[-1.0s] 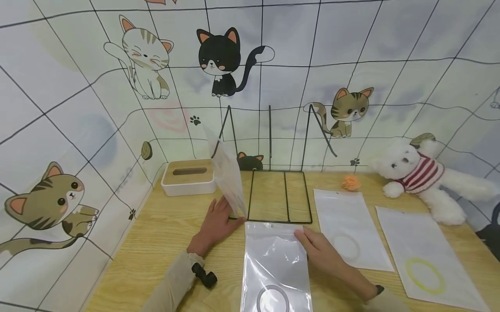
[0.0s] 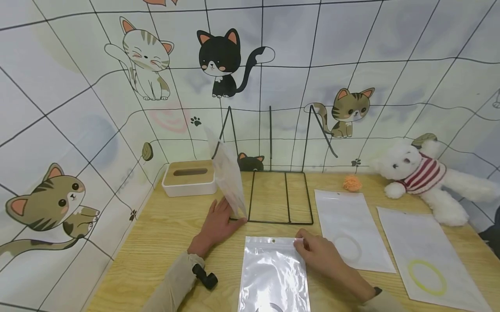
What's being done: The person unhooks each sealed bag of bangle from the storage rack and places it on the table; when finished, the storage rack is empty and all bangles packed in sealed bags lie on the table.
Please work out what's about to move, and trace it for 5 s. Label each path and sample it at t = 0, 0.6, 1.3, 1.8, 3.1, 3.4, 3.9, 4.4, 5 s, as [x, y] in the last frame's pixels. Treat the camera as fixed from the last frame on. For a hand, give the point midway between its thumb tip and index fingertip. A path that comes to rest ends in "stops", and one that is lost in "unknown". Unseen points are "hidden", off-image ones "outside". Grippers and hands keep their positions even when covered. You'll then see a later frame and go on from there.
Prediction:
right hand: [299, 244] [299, 244] [297, 228] [301, 210] [298, 212] unknown

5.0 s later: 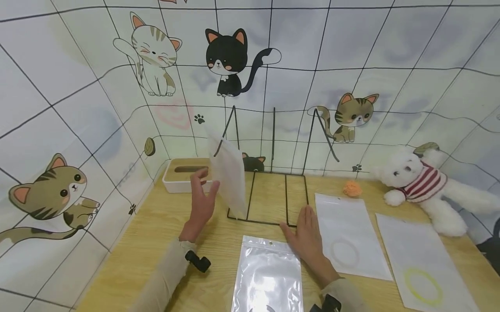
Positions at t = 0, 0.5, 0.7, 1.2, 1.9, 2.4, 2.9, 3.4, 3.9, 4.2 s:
sealed bag with pink bangle: [228, 175] [231, 169] [230, 172] [226, 170] [225, 178] [222, 179] [215, 184] [209, 188] [205, 191] [195, 188]
left hand: [216, 176] [211, 159] [211, 159] [201, 158] [200, 156] [196, 161] [193, 159] [187, 158] [180, 158] [166, 155]

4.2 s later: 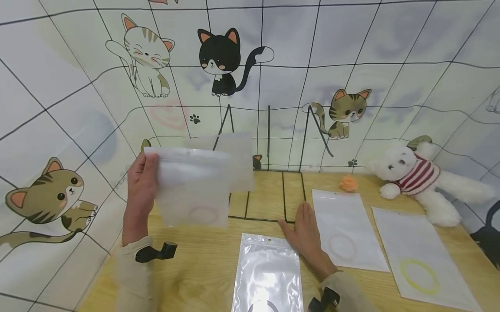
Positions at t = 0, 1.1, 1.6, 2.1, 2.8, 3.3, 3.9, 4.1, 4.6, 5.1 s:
sealed bag with pink bangle: [191, 187] [169, 213] [165, 225] [169, 226] [169, 226] [173, 227] [176, 224] stops
left hand: [162, 155] [148, 177] [154, 189] [151, 192] [153, 194] [152, 190] [152, 193] [157, 182] [190, 163] [198, 151]

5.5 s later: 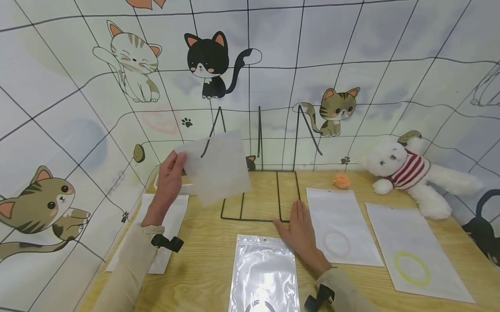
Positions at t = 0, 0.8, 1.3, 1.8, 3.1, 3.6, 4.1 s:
sealed bag with white bangle: [216, 169] [212, 179] [210, 184] [208, 191] [196, 236] [198, 251] [197, 266]
left hand: [190, 154] [186, 158] [181, 164] [178, 168] [185, 193] [190, 206] [192, 221]

